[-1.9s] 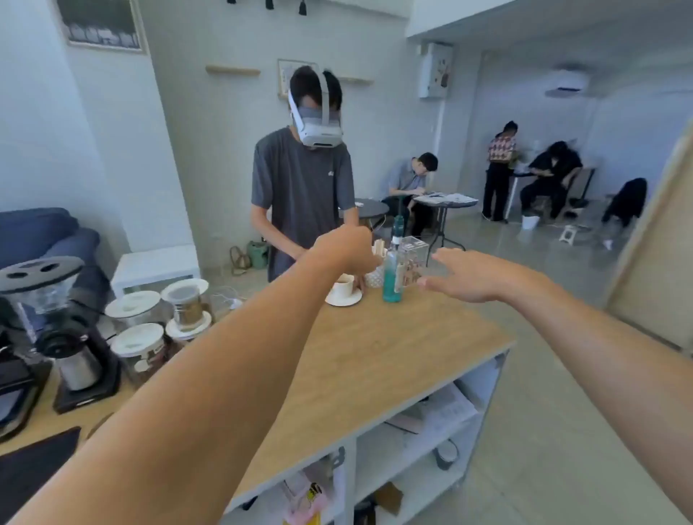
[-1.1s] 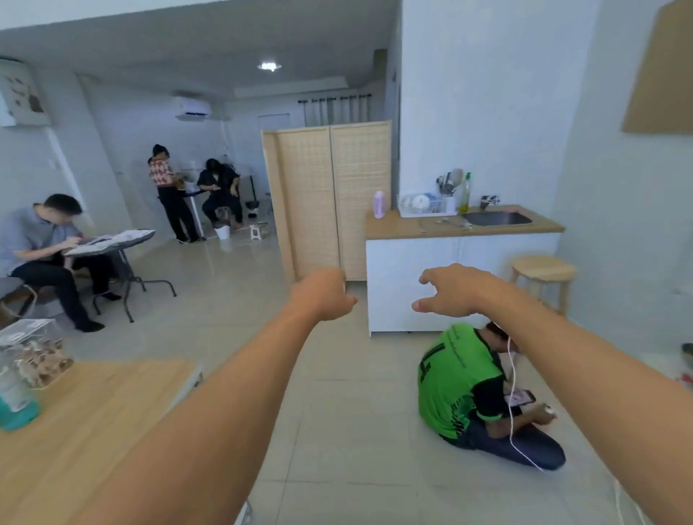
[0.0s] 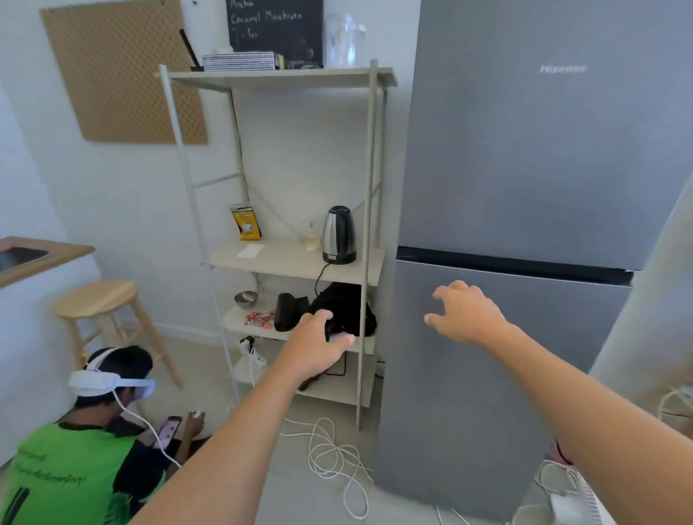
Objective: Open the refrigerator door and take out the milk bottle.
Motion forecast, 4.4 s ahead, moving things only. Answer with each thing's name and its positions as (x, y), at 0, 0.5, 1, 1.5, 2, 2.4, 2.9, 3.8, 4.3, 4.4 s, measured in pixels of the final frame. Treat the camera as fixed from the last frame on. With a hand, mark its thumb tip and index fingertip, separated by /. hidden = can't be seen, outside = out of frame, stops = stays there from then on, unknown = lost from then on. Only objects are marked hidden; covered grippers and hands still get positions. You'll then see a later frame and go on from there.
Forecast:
grey lower refrigerator door: (487, 395) (487, 395) (487, 395) (490, 372) (488, 369) (487, 369) (484, 373) (528, 428) (601, 478) (613, 478)
left hand: (353, 333)/(332, 311) (390, 296)/(373, 283) (401, 278)/(390, 268) (403, 286)/(399, 283) (405, 291)/(399, 286) (404, 292)/(398, 286) (406, 307)/(396, 297) (473, 441)/(472, 410) outside/(587, 508) outside/(608, 521)
right hand: (427, 313)/(437, 297) (416, 276)/(429, 260) (410, 267)/(424, 254) (413, 264)/(423, 260) (411, 263)/(423, 260) (410, 262)/(422, 259) (410, 273)/(424, 270) (517, 363)/(538, 348) (674, 440)/(686, 405) outside

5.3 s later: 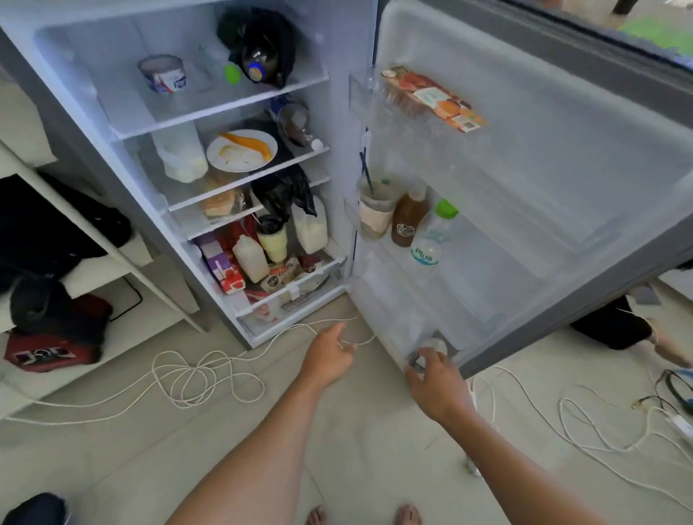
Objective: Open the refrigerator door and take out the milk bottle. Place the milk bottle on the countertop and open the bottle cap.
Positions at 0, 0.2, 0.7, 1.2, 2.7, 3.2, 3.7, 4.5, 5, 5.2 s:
grey lower refrigerator door: (487, 206) (487, 206) (487, 206) (487, 206) (487, 206) (487, 206) (392, 241) (330, 234) (278, 213) (276, 194)
white plastic milk bottle: hidden hidden (416, 331) (415, 328) (238, 372) (119, 369) (115, 300) outside outside outside
white bottle cap: hidden hidden hidden (423, 310) (236, 321) (21, 207) outside outside outside outside
left hand: (354, 345)/(345, 324) (366, 350)/(357, 334) (384, 345)/(376, 330) (372, 342)/(368, 333) (249, 415)/(218, 354) (178, 421)/(74, 329) (178, 363)/(18, 272) (17, 380)/outside outside outside
right hand: (409, 369)/(417, 357) (401, 357)/(415, 343) (412, 331)/(427, 330) (411, 327)/(422, 334) (250, 360)/(256, 365) (97, 281)/(158, 298) (451, 176)/(363, 115) (85, 153)/(115, 139) (28, 143)/outside (77, 133)/(1, 43)

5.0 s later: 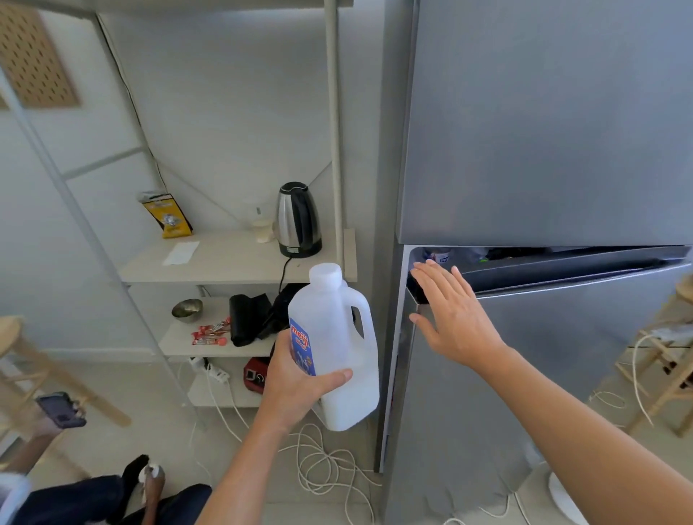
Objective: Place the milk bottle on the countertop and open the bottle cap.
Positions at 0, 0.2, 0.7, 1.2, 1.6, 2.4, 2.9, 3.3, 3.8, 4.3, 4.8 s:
grey lower refrigerator door: (504, 390) (506, 374) (505, 353) (491, 342) (491, 342) hidden hidden hidden hidden hidden hidden
white plastic milk bottle: (336, 350) (339, 340) (352, 324) (325, 329) (190, 424) hidden hidden hidden hidden hidden hidden
white bottle cap: (326, 274) (326, 268) (335, 259) (301, 262) (123, 335) hidden hidden hidden hidden hidden hidden
left hand: (349, 377)/(315, 335) (356, 364)/(318, 328) (371, 344)/(331, 314) (342, 353)/(294, 323) (218, 447)/(142, 424) unknown
right hand: (412, 314)/(414, 273) (419, 305)/(415, 265) (411, 311)/(410, 276) (337, 268)/(344, 303) (183, 331)/(215, 372) unknown

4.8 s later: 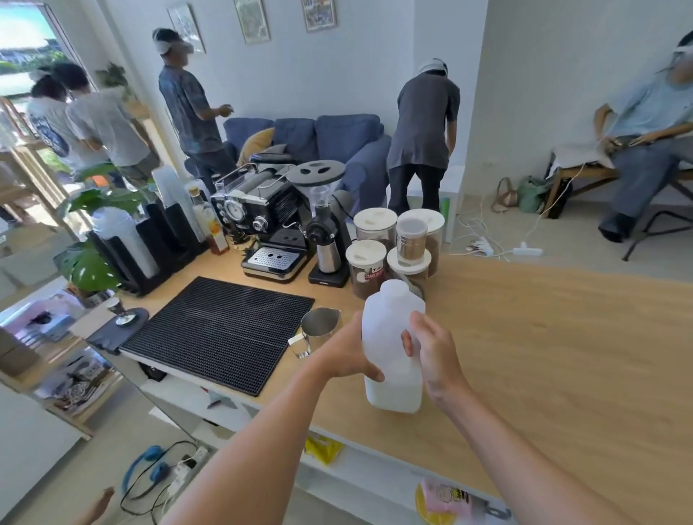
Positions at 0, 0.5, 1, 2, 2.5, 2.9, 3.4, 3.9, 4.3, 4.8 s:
white plastic milk bottle: (394, 349) (383, 339) (376, 341) (379, 342) (380, 342) (380, 341) (379, 343) (382, 341) (381, 341) (372, 338)
white bottle cap: (394, 289) (385, 284) (381, 290) (366, 286) (369, 284) (365, 283) (390, 247) (452, 381) (446, 384) hidden
left hand: (386, 382)/(378, 319) (374, 368)/(374, 308) (368, 373)/(370, 315) (373, 365)/(373, 300) (374, 364)/(373, 303) (374, 363)/(373, 302) (373, 364)/(373, 303) (376, 364)/(375, 302) (375, 366)/(374, 302) (305, 297)/(306, 283)
right hand: (411, 313)/(414, 343) (398, 308)/(402, 337) (391, 311)/(387, 337) (365, 287)/(389, 294) (370, 299)/(374, 289) (362, 294)/(379, 290) (395, 262)/(391, 249) (451, 390)/(459, 383) (435, 385)/(450, 365) (385, 337)/(394, 335)

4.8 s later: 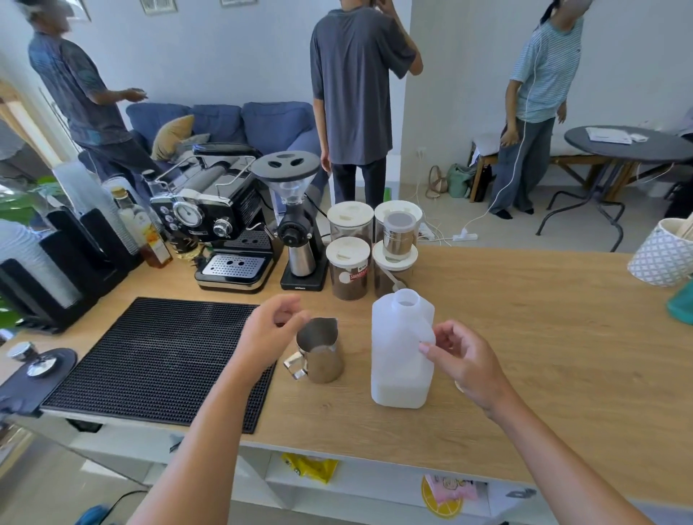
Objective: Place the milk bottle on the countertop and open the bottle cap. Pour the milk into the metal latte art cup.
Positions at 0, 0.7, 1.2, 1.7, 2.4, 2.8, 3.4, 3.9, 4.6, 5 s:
white plastic milk bottle: (403, 350) (397, 349) (402, 348) (419, 337) (433, 316) (436, 308) (448, 295) (449, 289) (454, 284) (456, 283)
metal latte art cup: (321, 350) (321, 346) (313, 340) (312, 320) (320, 319) (321, 322) (326, 322) (329, 322) (334, 326) (336, 327)
left hand: (308, 312)/(303, 295) (303, 356)/(306, 373) (295, 343)/(302, 358) (290, 315)/(294, 333) (300, 311)/(301, 332) (302, 313)/(302, 336) (308, 311)/(310, 332) (310, 311)/(314, 332) (314, 315)/(319, 334) (316, 316)/(320, 333)
right hand: (421, 347)/(424, 342) (405, 329)/(419, 361) (397, 312)/(424, 337) (377, 294)/(415, 307) (363, 292)/(410, 290) (360, 296)/(404, 290) (364, 291)/(404, 282) (365, 289)/(406, 277) (368, 291)/(410, 275) (369, 293)/(410, 277)

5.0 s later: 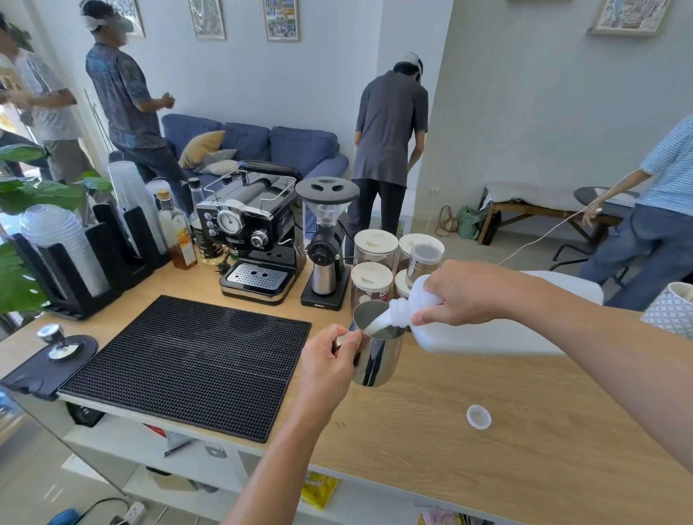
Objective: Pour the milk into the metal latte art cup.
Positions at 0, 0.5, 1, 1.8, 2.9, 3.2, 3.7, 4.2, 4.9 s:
white plastic milk bottle: (495, 315) (495, 313) (498, 311) (499, 313) (524, 317) (528, 320) stops
metal latte art cup: (377, 343) (378, 344) (379, 344) (379, 348) (394, 349) (397, 349) stops
left hand: (355, 331)/(358, 348) (355, 331)/(356, 350) (357, 331)/(360, 350) (356, 333)/(360, 350) (372, 334)/(375, 353) (375, 332)/(379, 351) (379, 330)/(382, 351) (379, 331)/(381, 351) (378, 333)/(378, 354)
right hand: (411, 315)/(451, 305) (410, 315)/(450, 305) (412, 314)/(450, 302) (412, 316)/(452, 304) (427, 319)/(466, 307) (431, 318)/(471, 309) (435, 316)/(475, 305) (434, 317)/(472, 306) (434, 319)/(476, 311)

